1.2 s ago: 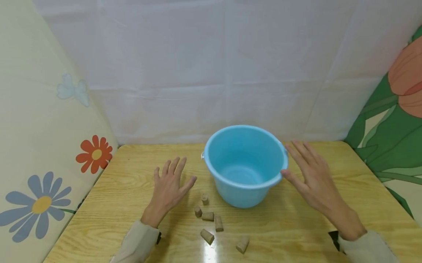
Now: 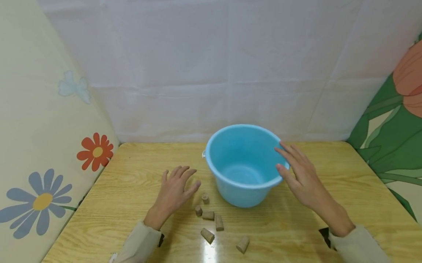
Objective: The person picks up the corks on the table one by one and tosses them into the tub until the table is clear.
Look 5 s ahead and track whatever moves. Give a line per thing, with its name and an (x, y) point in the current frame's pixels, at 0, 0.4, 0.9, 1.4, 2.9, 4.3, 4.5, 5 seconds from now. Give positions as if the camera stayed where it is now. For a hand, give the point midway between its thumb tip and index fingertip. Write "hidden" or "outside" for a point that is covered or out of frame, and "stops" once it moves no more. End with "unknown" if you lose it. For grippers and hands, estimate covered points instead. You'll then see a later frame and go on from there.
small brown cork: (206, 198) (206, 198) (206, 198) (205, 198) (194, 166) (214, 159) stops
left hand: (199, 179) (203, 187) (206, 197) (205, 198) (192, 166) (216, 161) stops

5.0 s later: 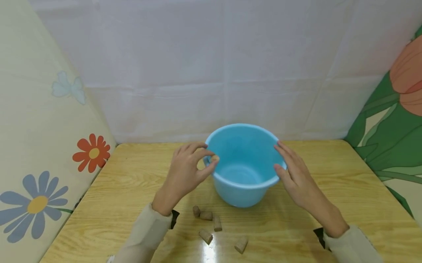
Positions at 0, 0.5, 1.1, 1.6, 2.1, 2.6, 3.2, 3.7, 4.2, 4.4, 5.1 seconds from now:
small brown cork: (215, 159) (221, 160) (255, 173) stops
small brown cork: (196, 211) (196, 211) (196, 211) (196, 211) (196, 211) (196, 211) (196, 211) (196, 211) (198, 211) (197, 211) (194, 186)
left hand: (217, 161) (224, 162) (223, 162) (214, 160) (200, 166) (200, 177) (200, 191) (199, 205) (197, 213) (196, 212) (192, 188)

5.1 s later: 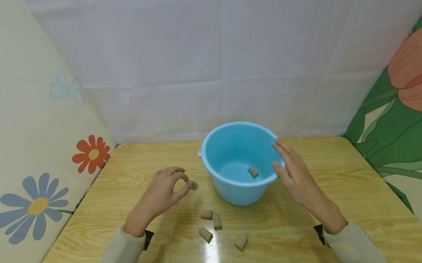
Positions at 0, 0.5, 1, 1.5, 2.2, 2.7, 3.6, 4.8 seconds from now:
small brown cork: (193, 186) (191, 173) (192, 160) (203, 159) (212, 162) (215, 165) (262, 177) (262, 177)
left hand: (191, 187) (188, 175) (188, 163) (199, 161) (211, 164) (214, 165) (211, 167) (205, 196)

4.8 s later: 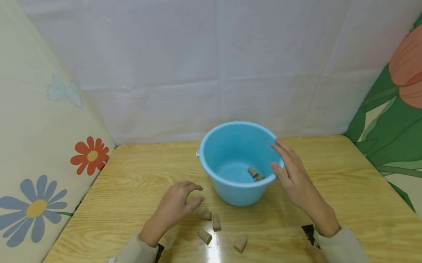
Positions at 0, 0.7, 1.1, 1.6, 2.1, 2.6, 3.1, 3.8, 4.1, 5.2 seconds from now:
small brown cork: (205, 215) (205, 215) (205, 216) (205, 215) (201, 207) (193, 184) (193, 173) (200, 164) (208, 163) (211, 163)
left hand: (204, 197) (206, 217) (205, 219) (204, 219) (200, 209) (192, 187) (190, 178) (199, 168) (207, 167) (217, 165)

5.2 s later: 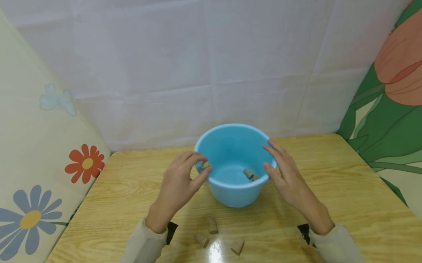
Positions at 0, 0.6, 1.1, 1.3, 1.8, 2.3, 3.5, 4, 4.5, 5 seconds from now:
small brown cork: (206, 165) (216, 174) (224, 181) stops
small brown cork: (213, 226) (213, 226) (213, 226) (213, 226) (213, 226) (213, 226) (213, 226) (213, 226) (212, 225) (203, 204)
left hand: (211, 167) (213, 165) (207, 166) (200, 167) (193, 174) (195, 183) (214, 217) (215, 225) (215, 229) (203, 208)

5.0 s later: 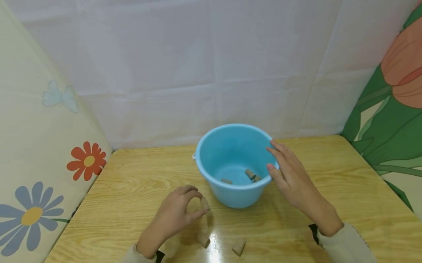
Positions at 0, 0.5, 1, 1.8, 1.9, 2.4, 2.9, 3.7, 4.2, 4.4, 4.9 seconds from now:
small brown cork: (205, 205) (195, 184) (200, 173) (209, 164) (209, 163) (213, 160) (236, 174) stops
left hand: (205, 208) (195, 187) (201, 176) (210, 167) (210, 167) (214, 164) (217, 165) (207, 167) (201, 177) (202, 185) (204, 205)

